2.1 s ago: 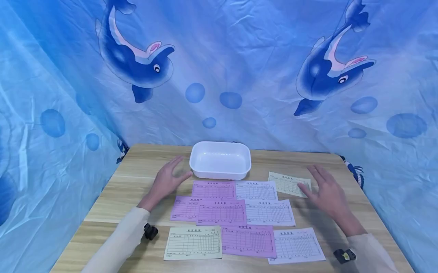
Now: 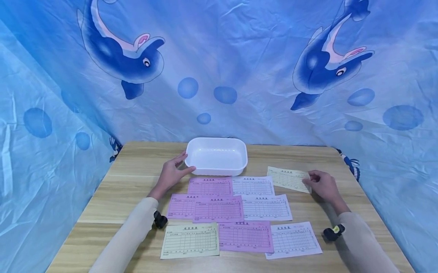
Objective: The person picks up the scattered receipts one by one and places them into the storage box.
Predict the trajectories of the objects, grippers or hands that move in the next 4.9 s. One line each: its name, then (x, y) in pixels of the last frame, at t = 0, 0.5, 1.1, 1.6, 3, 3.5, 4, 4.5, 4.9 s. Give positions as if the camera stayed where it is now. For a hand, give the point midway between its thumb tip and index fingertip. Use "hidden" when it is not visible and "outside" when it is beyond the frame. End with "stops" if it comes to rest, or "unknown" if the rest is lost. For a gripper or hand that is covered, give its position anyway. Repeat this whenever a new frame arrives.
yellow receipt: (289, 180) (293, 175) (295, 167) (295, 157) (255, 139) (236, 139) (223, 142) (213, 150) (210, 155)
right hand: (304, 178) (309, 174) (313, 165) (313, 154) (270, 136) (251, 136) (237, 142) (225, 147) (221, 151)

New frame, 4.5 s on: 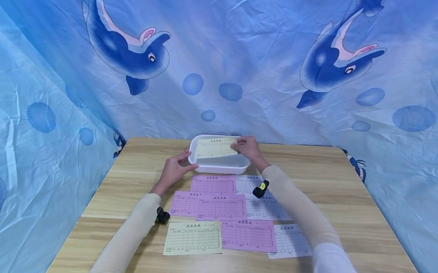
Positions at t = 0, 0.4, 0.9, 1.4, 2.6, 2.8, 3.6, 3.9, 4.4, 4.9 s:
yellow receipt: (217, 148) (214, 152) (213, 156) (216, 160) stops
white receipt: (267, 209) (267, 209) (267, 209) (267, 209) (267, 209) (267, 209) (271, 206) (271, 205) (272, 204) (277, 199)
right hand: (229, 144) (224, 148) (223, 150) (234, 140) (285, 180) (287, 187) (285, 199) (286, 201) (289, 199) (293, 195)

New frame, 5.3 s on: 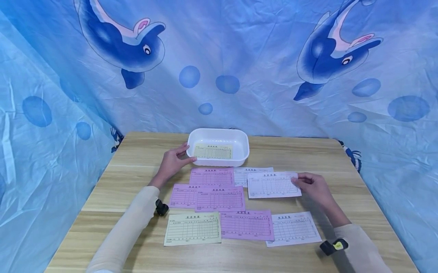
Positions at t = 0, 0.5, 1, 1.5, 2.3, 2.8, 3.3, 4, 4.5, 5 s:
white receipt: (274, 185) (272, 173) (265, 158) (250, 143) (225, 132) (216, 139) (212, 144) (212, 151) stops
right hand: (291, 180) (290, 169) (284, 155) (268, 140) (241, 128) (229, 135) (224, 139) (223, 142) (240, 138) (266, 147)

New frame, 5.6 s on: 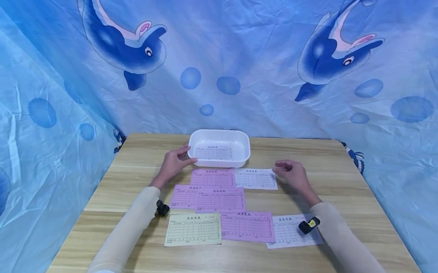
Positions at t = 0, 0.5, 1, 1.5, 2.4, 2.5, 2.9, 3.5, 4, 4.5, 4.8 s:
white receipt: (256, 179) (254, 178) (253, 178) (255, 179) (264, 176) (264, 176) (268, 175) (265, 163) (257, 150) (247, 140) (241, 137)
right hand: (272, 166) (270, 170) (269, 172) (271, 175) (281, 170) (282, 169) (285, 167) (284, 156) (276, 144) (266, 133) (259, 128)

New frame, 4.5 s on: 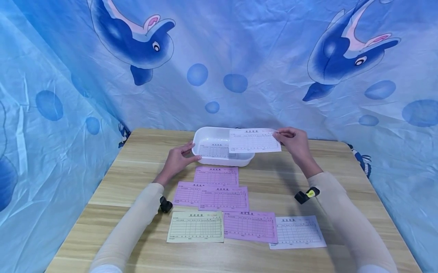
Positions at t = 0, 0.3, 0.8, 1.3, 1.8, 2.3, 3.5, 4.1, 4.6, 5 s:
white receipt: (255, 140) (248, 136) (234, 137) (225, 138) (218, 141) (216, 146) (218, 150) stops
right hand: (272, 132) (265, 128) (250, 128) (239, 130) (231, 133) (227, 137) (253, 137) (275, 160) (290, 186) (303, 198)

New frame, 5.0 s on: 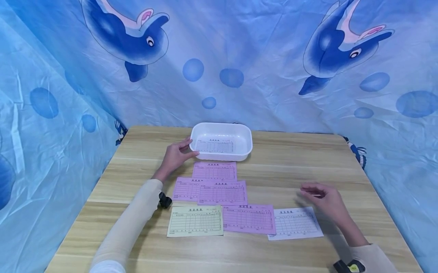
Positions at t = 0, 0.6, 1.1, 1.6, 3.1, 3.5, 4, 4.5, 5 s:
white receipt: (295, 224) (295, 224) (294, 224) (294, 225) (306, 201) (304, 184) (294, 164) (276, 146) (258, 131)
right hand: (300, 191) (306, 203) (305, 210) (306, 213) (325, 190) (325, 177) (316, 159) (299, 142) (278, 127)

